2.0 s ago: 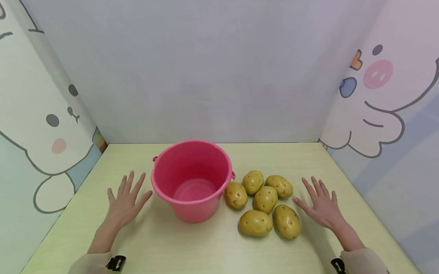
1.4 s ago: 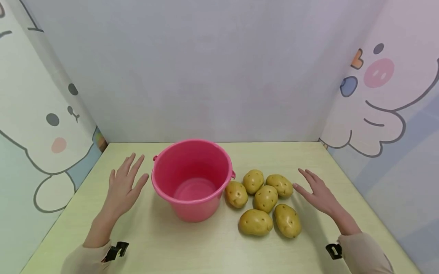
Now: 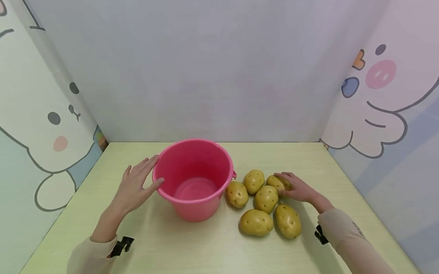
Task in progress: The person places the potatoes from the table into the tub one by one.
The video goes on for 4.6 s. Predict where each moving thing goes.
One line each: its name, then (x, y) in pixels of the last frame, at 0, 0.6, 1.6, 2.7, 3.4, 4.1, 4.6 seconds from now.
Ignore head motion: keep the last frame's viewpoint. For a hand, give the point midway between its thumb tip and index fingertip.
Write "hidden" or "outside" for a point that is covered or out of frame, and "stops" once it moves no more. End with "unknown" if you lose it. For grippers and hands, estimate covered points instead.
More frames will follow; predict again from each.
yellow potato: (279, 185) (279, 185) (284, 186) (291, 177) (281, 164) (270, 151) (253, 146)
right hand: (279, 185) (277, 187) (281, 189) (289, 181) (280, 170) (267, 157) (249, 153)

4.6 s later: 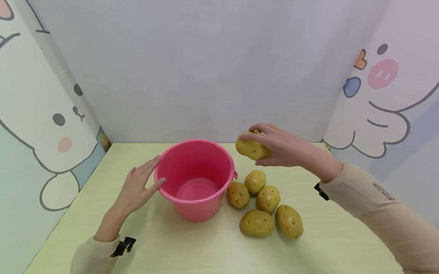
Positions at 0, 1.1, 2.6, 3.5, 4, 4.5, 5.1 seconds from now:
yellow potato: (253, 146) (212, 151) (191, 154) (190, 187) stops
right hand: (249, 153) (208, 157) (183, 158) (181, 162) (184, 157) (197, 154) (216, 151)

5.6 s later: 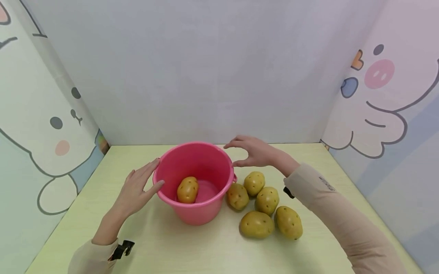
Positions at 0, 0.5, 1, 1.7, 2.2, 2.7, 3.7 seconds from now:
right hand: (229, 158) (242, 164) (252, 174) (261, 188) (266, 200) (266, 206) (262, 208)

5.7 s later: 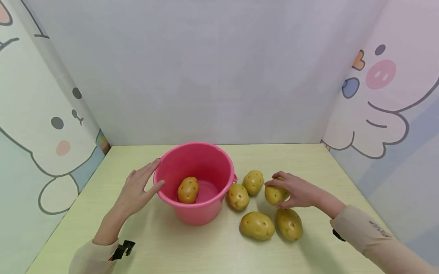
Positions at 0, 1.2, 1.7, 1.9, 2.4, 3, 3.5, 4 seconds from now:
yellow potato: (277, 193) (276, 188) (274, 186) (274, 183) (269, 174) (263, 167) (254, 164) (242, 161)
right hand: (273, 198) (271, 194) (270, 193) (269, 190) (264, 182) (258, 174) (248, 171) (234, 168)

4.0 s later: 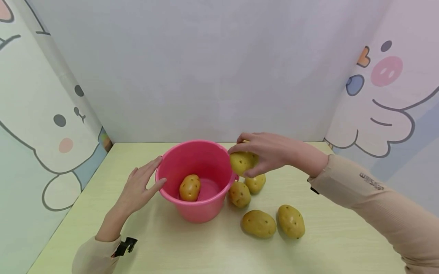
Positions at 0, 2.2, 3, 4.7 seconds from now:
yellow potato: (244, 160) (194, 155) (188, 157) (188, 189)
right hand: (236, 167) (187, 160) (179, 162) (204, 155)

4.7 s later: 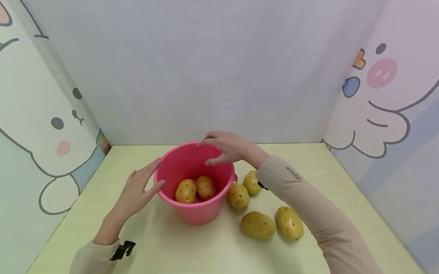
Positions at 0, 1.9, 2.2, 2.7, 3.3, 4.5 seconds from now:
right hand: (202, 156) (237, 162) (241, 165) (245, 173) (250, 178) (251, 188)

